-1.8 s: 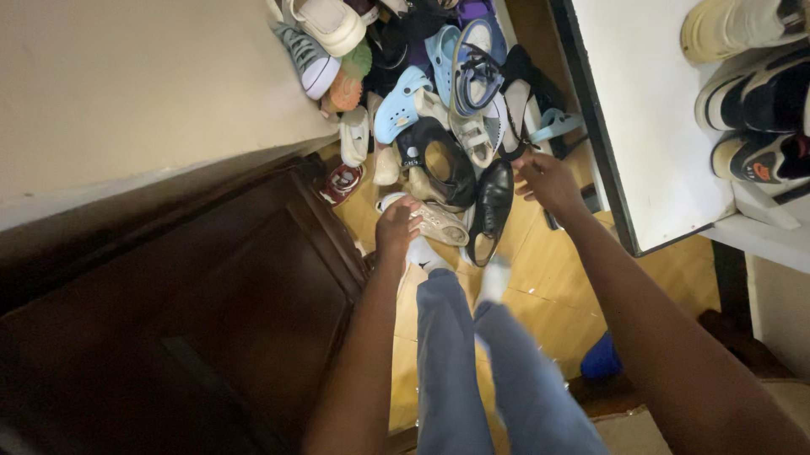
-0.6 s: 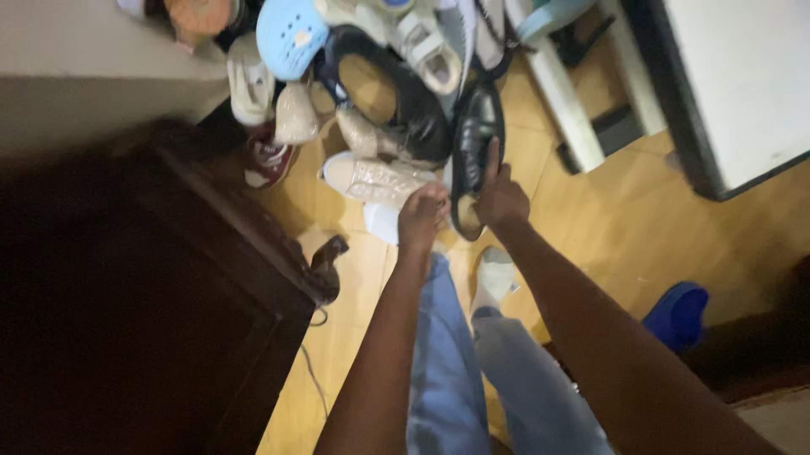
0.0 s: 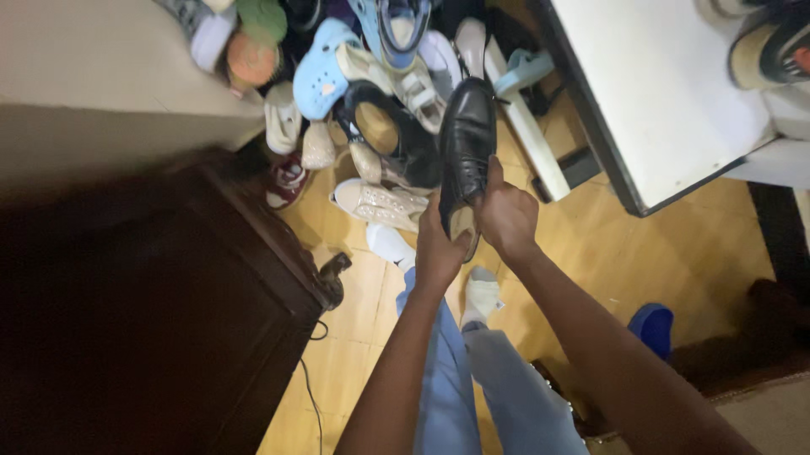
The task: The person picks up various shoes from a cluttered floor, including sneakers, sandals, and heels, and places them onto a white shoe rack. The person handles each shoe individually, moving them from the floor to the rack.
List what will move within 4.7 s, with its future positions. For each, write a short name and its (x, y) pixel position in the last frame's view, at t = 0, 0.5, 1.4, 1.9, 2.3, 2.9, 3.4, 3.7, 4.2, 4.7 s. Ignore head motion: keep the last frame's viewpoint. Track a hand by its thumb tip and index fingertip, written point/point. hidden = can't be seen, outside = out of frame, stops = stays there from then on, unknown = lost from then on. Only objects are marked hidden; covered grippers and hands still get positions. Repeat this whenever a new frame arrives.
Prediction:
black leather dress shoe: (466, 162) (429, 83) outside outside outside outside stops
black leather dress shoe: (390, 136) (390, 136) (390, 136) (390, 136) (390, 136) (390, 136) (390, 136) (361, 114) (347, 116) outside
left hand: (469, 233)/(435, 190) (402, 187)/(386, 146) outside outside outside (258, 12)/(275, 15) (364, 144)/(359, 112) (372, 145)/(371, 138) (358, 97)/(346, 104) (392, 18)/(431, 4)
right hand: (476, 198)/(497, 159) (434, 171)/(506, 105) unknown

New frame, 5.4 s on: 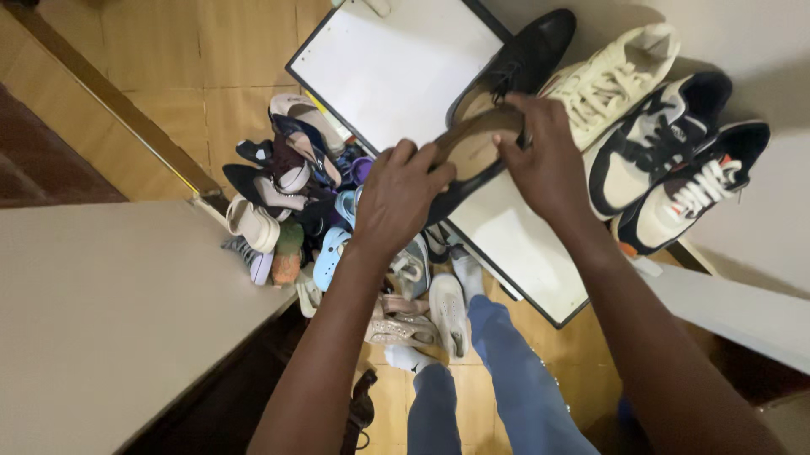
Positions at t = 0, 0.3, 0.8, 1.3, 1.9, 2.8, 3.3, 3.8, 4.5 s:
black leather dress shoe: (458, 162) (490, 79) (518, 63) (515, 66) (518, 71) (530, 57) stops
left hand: (434, 187)/(447, 178) (496, 86)/(503, 79) (548, 37)/(560, 22) (463, 88)/(446, 89) (469, 82)/(446, 87) (414, 182)/(408, 186) (353, 304)/(358, 296) (325, 340)/(334, 329) (335, 355)/(339, 345)
right hand: (498, 142)/(512, 99) (559, 49)/outside (548, 58)/(548, 23) (540, 21)/outside (535, 27)/(550, 11) (461, 113)/(474, 69) (401, 256)/(399, 235) (406, 272)/(410, 267) (431, 296)/(433, 292)

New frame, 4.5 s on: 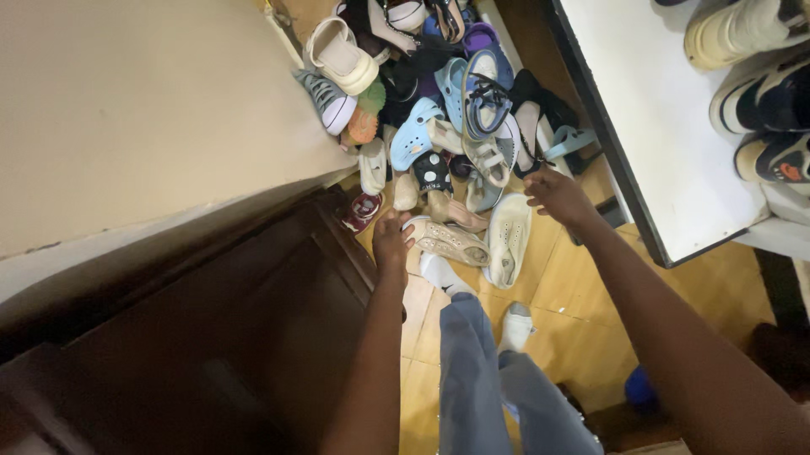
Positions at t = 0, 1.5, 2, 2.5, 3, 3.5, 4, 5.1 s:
shiny beige laceless sneaker: (445, 240) (445, 240) (439, 228) (530, 222) (718, 131) outside outside outside
left hand: (393, 216)/(396, 211) (434, 248)/(429, 246) (458, 248)/(424, 251) (505, 259)/(471, 232) (576, 190)/(535, 138) (560, 90)/(531, 31) outside outside
right hand: (529, 185)/(527, 185) (477, 220)/(476, 213) (472, 243)/(472, 239) (521, 259)/(521, 240) (580, 180)/(568, 170) (592, 48)/(586, 49) outside outside

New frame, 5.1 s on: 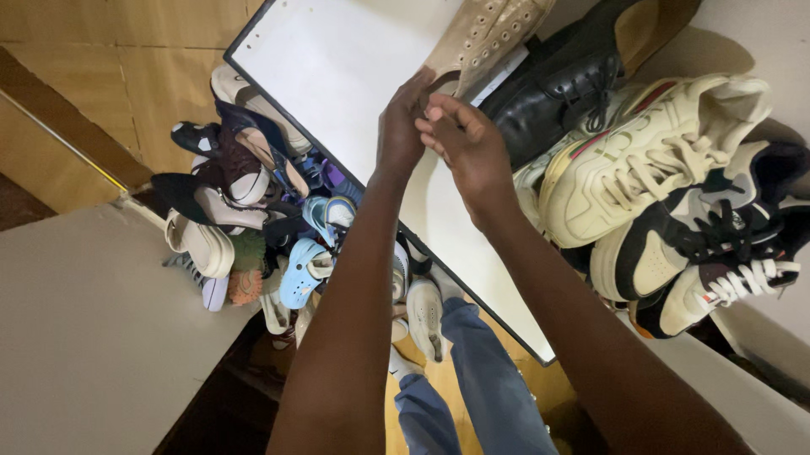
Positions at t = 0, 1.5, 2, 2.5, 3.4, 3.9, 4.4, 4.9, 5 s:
shiny beige laceless sneaker: (483, 44) hidden hidden hidden (469, 32) stops
shiny beige laceless sneaker: (382, 332) (382, 332) (363, 344) (386, 356) (432, 342) (419, 109) (458, 44) (392, 54) (366, 75)
left hand: (422, 93)/(429, 73) (375, 379)/(349, 365) (355, 353)/(353, 350) (380, 377)/(376, 368) (361, 429)/(366, 383) (336, 187)/(336, 162) (387, 74)/(391, 67) (255, 13)/outside outside
right hand: (437, 112)/(430, 102) (393, 350)/(394, 350) (394, 332)/(394, 334) (403, 351)/(422, 324) (456, 381)/(495, 334) (474, 183)/(513, 135) (510, 85)/(520, 50) (513, 12)/outside (467, 77)/(465, 62)

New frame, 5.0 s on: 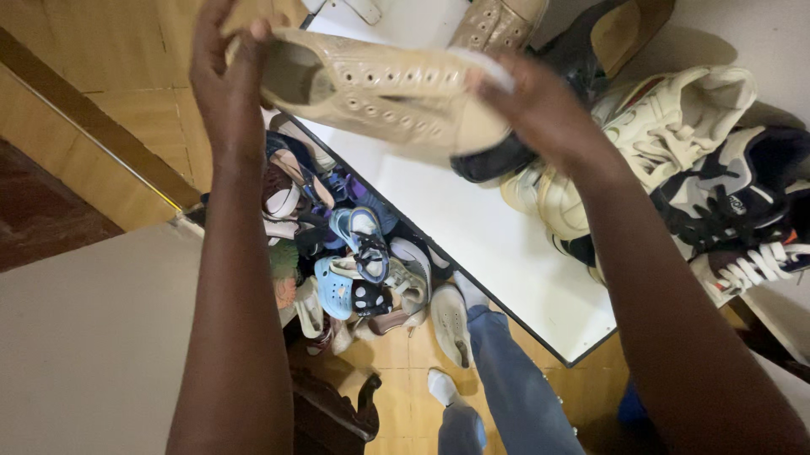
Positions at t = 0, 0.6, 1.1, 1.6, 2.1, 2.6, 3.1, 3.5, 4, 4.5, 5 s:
shiny beige laceless sneaker: (386, 95) (467, 62) (473, 62) (481, 48) stops
black high-heeled shoe: (246, 219) (246, 219) (246, 219) (246, 219) (246, 219) (246, 219) (262, 238) (324, 261) (343, 279) stops
maroon sneaker with white toe cap: (278, 192) (278, 192) (278, 192) (278, 192) (278, 192) (278, 192) (278, 192) (278, 192) (278, 192) (263, 211) (280, 228)
left hand: (259, 34)/(228, 1) (403, 101)/(396, 92) (409, 119)/(401, 108) (377, 165)/(392, 162) (317, 294)/(324, 280) (273, 309)/(285, 296) (273, 298)/(281, 288) (274, 299)/(281, 292) (258, 285)/(264, 276) (261, 279)/(267, 270) (215, 287)/(210, 287)
right hand: (474, 92)/(473, 78) (421, 120)/(435, 99) (418, 124)/(410, 122) (402, 187)/(391, 182) (334, 273)/(332, 273) (315, 274)/(297, 258) (285, 284)/(280, 285) (332, 299)/(327, 297) (254, 227)/(270, 221) (245, 223)/(253, 224) (308, 259)/(303, 238)

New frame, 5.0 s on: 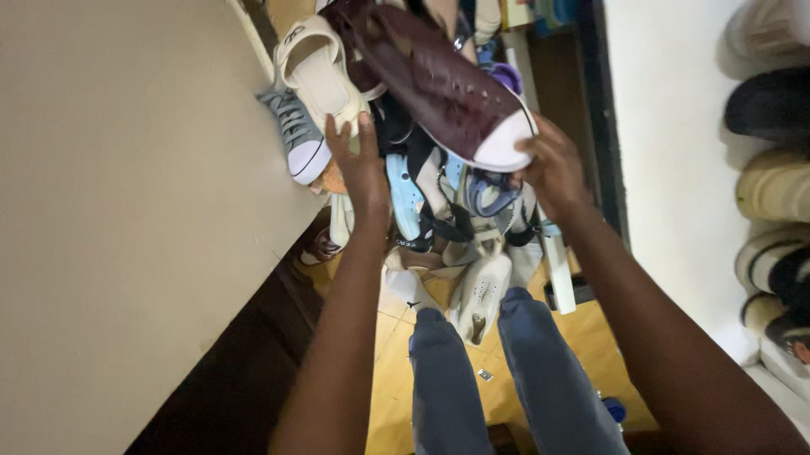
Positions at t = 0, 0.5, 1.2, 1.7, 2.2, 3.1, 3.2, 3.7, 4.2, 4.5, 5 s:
maroon sneaker with white toe cap: (443, 88) (586, 136) outside outside outside hidden hidden hidden hidden hidden hidden
maroon sneaker with white toe cap: (354, 57) (354, 57) (354, 57) (354, 57) (354, 57) (354, 57) (354, 57) (354, 57) (392, 74) (458, 162) (544, 216)
left hand: (364, 118)/(329, 116) (470, 154)/(431, 128) (655, 167)/(649, 83) outside outside (511, 161)/(511, 150) (488, 179)/(485, 166) (414, 178)/(417, 164) (404, 184)/(407, 176) (463, 213)/(432, 195) (544, 311)/(492, 249)
right hand: (520, 146)/(508, 116) (761, 102)/(744, 70) outside outside outside (556, 165)/(550, 148) (518, 180)/(516, 165) (422, 122)/(412, 97) (406, 138)/(406, 133) (471, 265)/(458, 257) outside

